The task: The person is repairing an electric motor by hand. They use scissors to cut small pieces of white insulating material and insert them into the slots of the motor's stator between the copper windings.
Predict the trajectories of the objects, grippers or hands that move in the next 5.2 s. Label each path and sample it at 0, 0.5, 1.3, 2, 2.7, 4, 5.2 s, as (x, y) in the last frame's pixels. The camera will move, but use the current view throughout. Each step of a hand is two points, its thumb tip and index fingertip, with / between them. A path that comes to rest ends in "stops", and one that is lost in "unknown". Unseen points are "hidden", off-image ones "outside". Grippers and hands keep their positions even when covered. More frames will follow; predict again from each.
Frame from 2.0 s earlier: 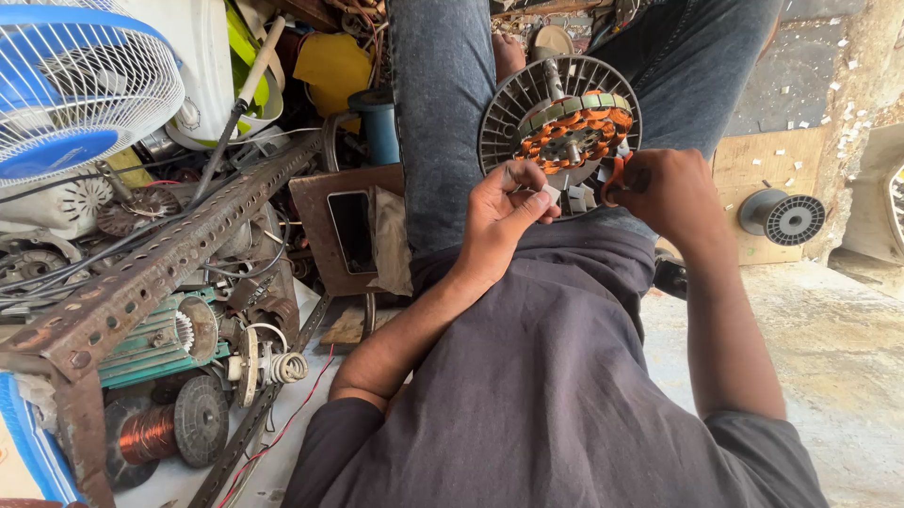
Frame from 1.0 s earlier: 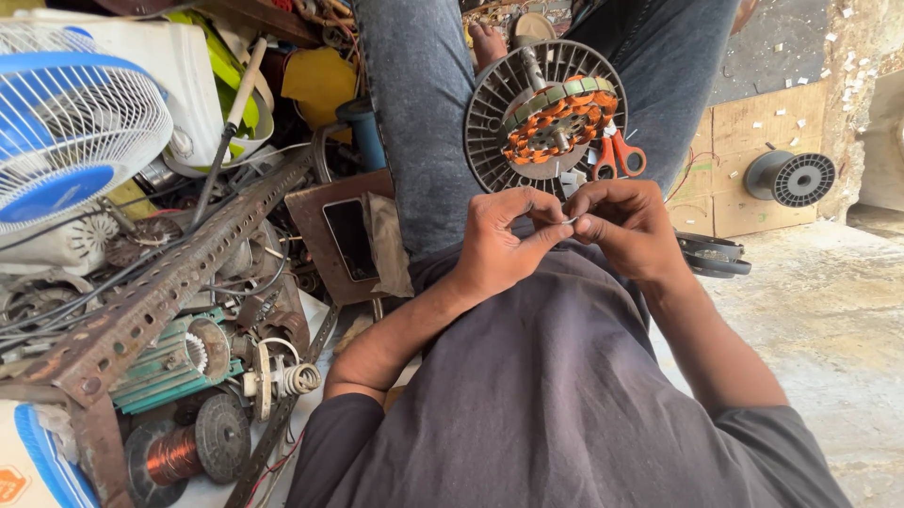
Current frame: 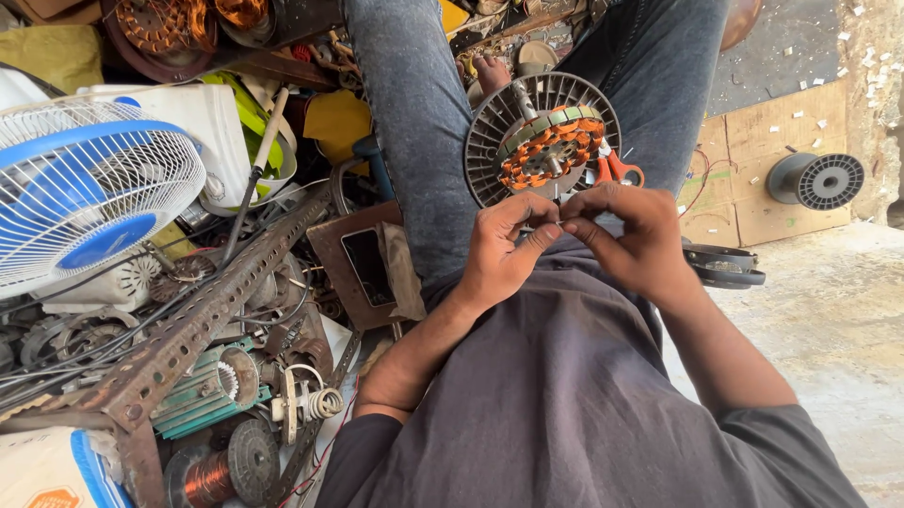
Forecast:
motor stator with copper windings: (551, 147) (551, 147) (544, 132) (546, 137) (539, 143) (520, 149) (525, 145)
small white insulation piece: (561, 224) (574, 231) (586, 141) hidden hidden hidden hidden
left hand: (560, 227)/(558, 218) (571, 231)/(560, 226) (540, 155)/(530, 142) (536, 160)/(535, 147) (534, 174)/(534, 155) (513, 149)/(495, 108) (521, 155)/(522, 96)
right hand: (572, 223)/(575, 213) (580, 237)/(581, 228) (584, 140)/(591, 135) (549, 138)/(555, 130) (538, 140)/(531, 134) (546, 147)/(524, 144) (539, 141)/(522, 140)

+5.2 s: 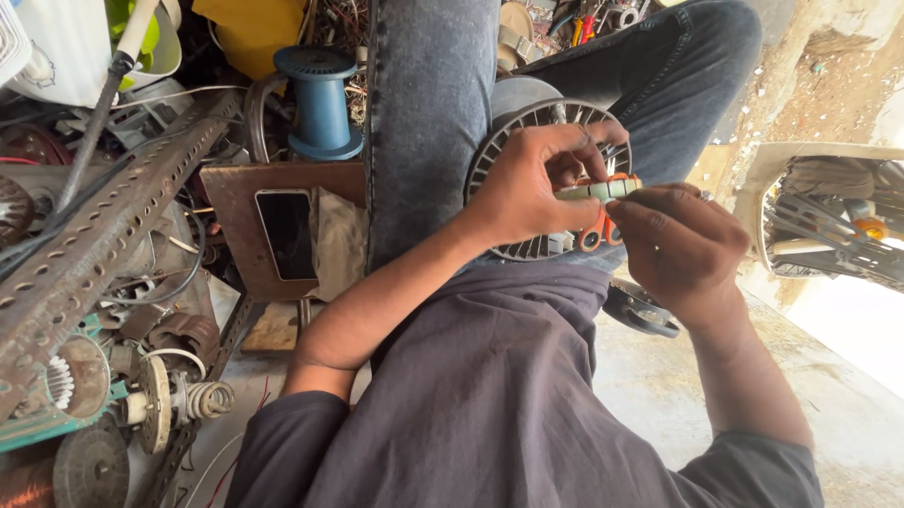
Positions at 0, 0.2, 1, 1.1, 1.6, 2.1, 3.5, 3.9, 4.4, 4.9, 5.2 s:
orange-handled scissors: (599, 230) (599, 230) (599, 230) (599, 230) (599, 230) (599, 230) (599, 230) (599, 230) (631, 210) (619, 219) (623, 241)
left hand: (601, 212)/(629, 140) (602, 205)/(631, 134) (598, 205)/(628, 152) (597, 208)/(623, 151) (592, 217)/(619, 157) (601, 210)/(595, 179) (599, 197)/(591, 174) (592, 220)/(577, 188) (589, 263)/(606, 243) (576, 265)/(590, 258) (570, 282)/(572, 279)
right hand: (627, 202)/(616, 199) (623, 200)/(613, 197) (625, 201)/(612, 196) (613, 195)/(612, 198) (620, 205)/(603, 198) (612, 204)/(597, 194) (607, 212)/(630, 209) (630, 211)/(647, 199) (631, 238)/(667, 215) (631, 263)/(654, 225) (624, 292)/(636, 258)

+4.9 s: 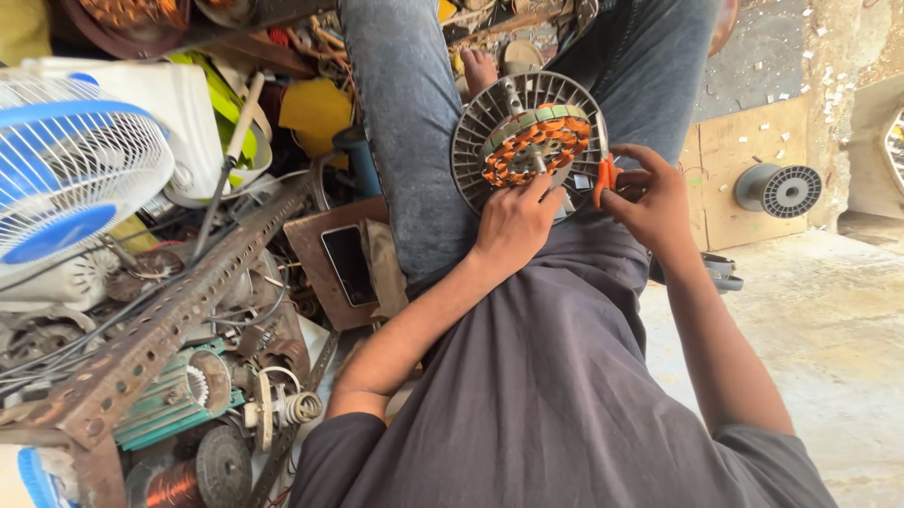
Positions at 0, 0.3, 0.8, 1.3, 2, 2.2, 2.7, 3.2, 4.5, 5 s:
orange-handled scissors: (605, 171) (609, 185) (556, 242) (554, 244) (558, 239) (562, 239) (555, 243) (554, 239) (586, 164) (586, 164)
small white insulation piece: hidden (536, 203) (533, 202) (537, 214) (526, 210) (533, 205) (538, 207) (535, 206) (563, 235) (568, 243)
left hand: (549, 204)/(558, 194) (533, 211)/(530, 206) (527, 204)/(527, 191) (530, 212)/(532, 203) (530, 219)/(527, 188) (527, 212)/(530, 201) (529, 209)/(530, 204) (527, 207)/(525, 202) (552, 238)/(541, 222) (564, 247)/(548, 234)
right hand: (602, 192)/(613, 154) (596, 213)/(599, 182) (547, 275)/(545, 237) (544, 279)/(540, 244) (546, 270)/(552, 250) (547, 270)/(555, 247) (540, 272)/(544, 242) (541, 267)/(548, 248) (580, 232)/(576, 227) (576, 244)/(572, 239)

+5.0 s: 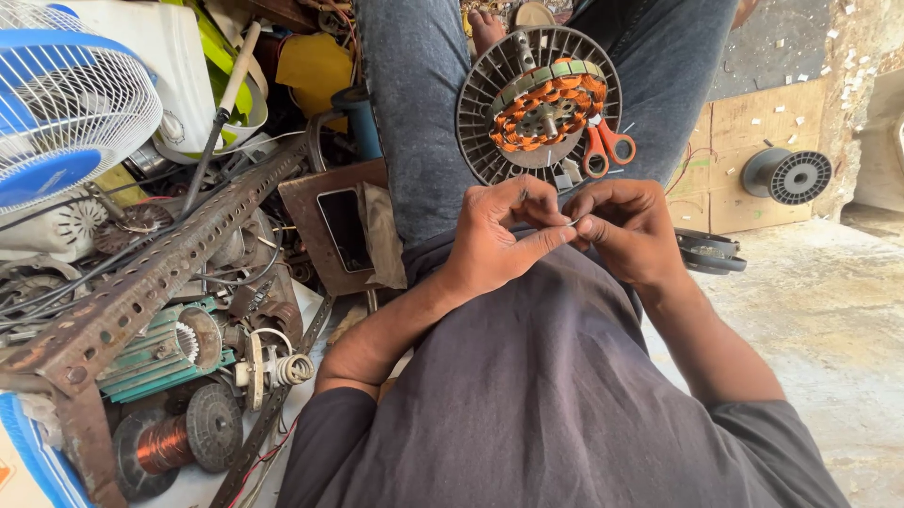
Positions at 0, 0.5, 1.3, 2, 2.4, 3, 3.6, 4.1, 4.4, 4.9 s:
motor stator with copper windings: (547, 106) (547, 106) (547, 106) (547, 106) (547, 106) (545, 104) (551, 103) (549, 113) (546, 120) (525, 134)
small white insulation piece: (573, 223) (573, 215) (572, 212) (578, 218) (586, 173) (574, 102) hidden hidden hidden hidden
left hand: (569, 227)/(554, 212) (555, 216)/(552, 202) (567, 215)/(559, 207) (578, 219)/(576, 213) (557, 173)/(543, 153) (539, 130)/(539, 119) (539, 131)/(542, 115) (545, 146)/(548, 125) (543, 156)/(548, 137) (516, 130)/(507, 94)
right hand: (583, 224)/(578, 220) (574, 219)/(582, 211) (581, 217)/(592, 200) (579, 214)/(585, 216) (592, 175)/(600, 170) (576, 91)/(586, 96) (557, 110)/(562, 99) (551, 117)/(556, 106) (545, 112)/(541, 108) (549, 125)/(539, 120)

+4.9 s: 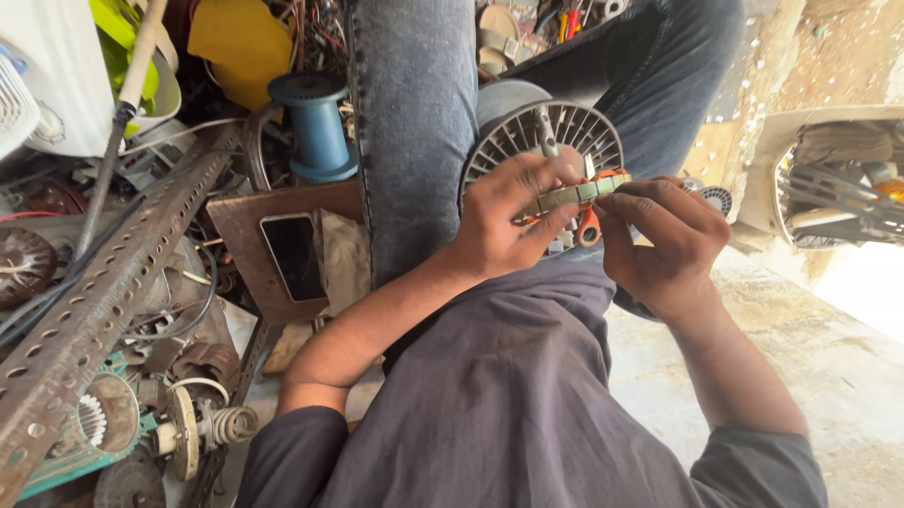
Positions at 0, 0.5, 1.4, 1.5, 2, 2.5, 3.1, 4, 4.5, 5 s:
motor stator with copper windings: (572, 198) (583, 205) (575, 203) (583, 191) (567, 166) (609, 201) stops
orange-handled scissors: (588, 226) (588, 226) (588, 226) (588, 226) (588, 226) (588, 226) (602, 208) (570, 283) (566, 293) (574, 299)
small white insulation piece: hidden hidden (601, 201) (595, 192) (583, 156) hidden hidden hidden hidden hidden
left hand: (575, 204)/(578, 169) (590, 217)/(595, 128) (592, 208)/(584, 127) (592, 201)/(572, 118) (581, 183)/(585, 120) (559, 251)/(566, 223) (589, 272)/(585, 267) (605, 286)/(603, 277) (601, 289)/(600, 288) (606, 295)/(603, 292)
right hand: (609, 200)/(605, 199) (617, 218)/(607, 220) (609, 208)/(621, 187) (604, 200)/(619, 189) (591, 170)/(612, 172) (801, 210)/(835, 198) (616, 256)/(646, 215) (570, 339)/(583, 302) (565, 344)/(575, 295) (569, 345)/(578, 307)

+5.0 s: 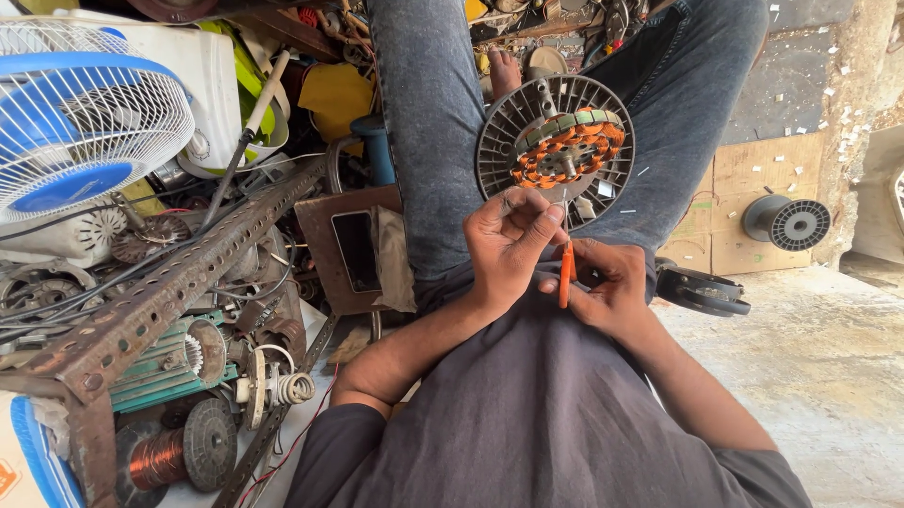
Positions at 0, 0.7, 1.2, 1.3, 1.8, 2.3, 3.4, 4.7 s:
orange-handled scissors: (566, 262) (567, 260) (624, 232) (585, 251) (569, 269) (577, 271) (608, 185) (608, 185)
small white insulation piece: (561, 209) (560, 210) (539, 218) (543, 220) (547, 226) (547, 226) (574, 235) (598, 256)
left hand: (555, 213)/(553, 210) (553, 215)/(549, 208) (532, 216)/(535, 206) (535, 219)/(534, 211) (540, 223)/(523, 223) (545, 221)/(529, 226) (565, 236)/(539, 222) (589, 255)/(553, 245)
right hand: (542, 282)/(553, 249) (539, 281)/(553, 250) (589, 249)/(602, 224) (566, 266)/(577, 235) (552, 299)/(559, 266) (559, 302)/(568, 277) (605, 220)/(603, 212) (618, 256)/(609, 252)

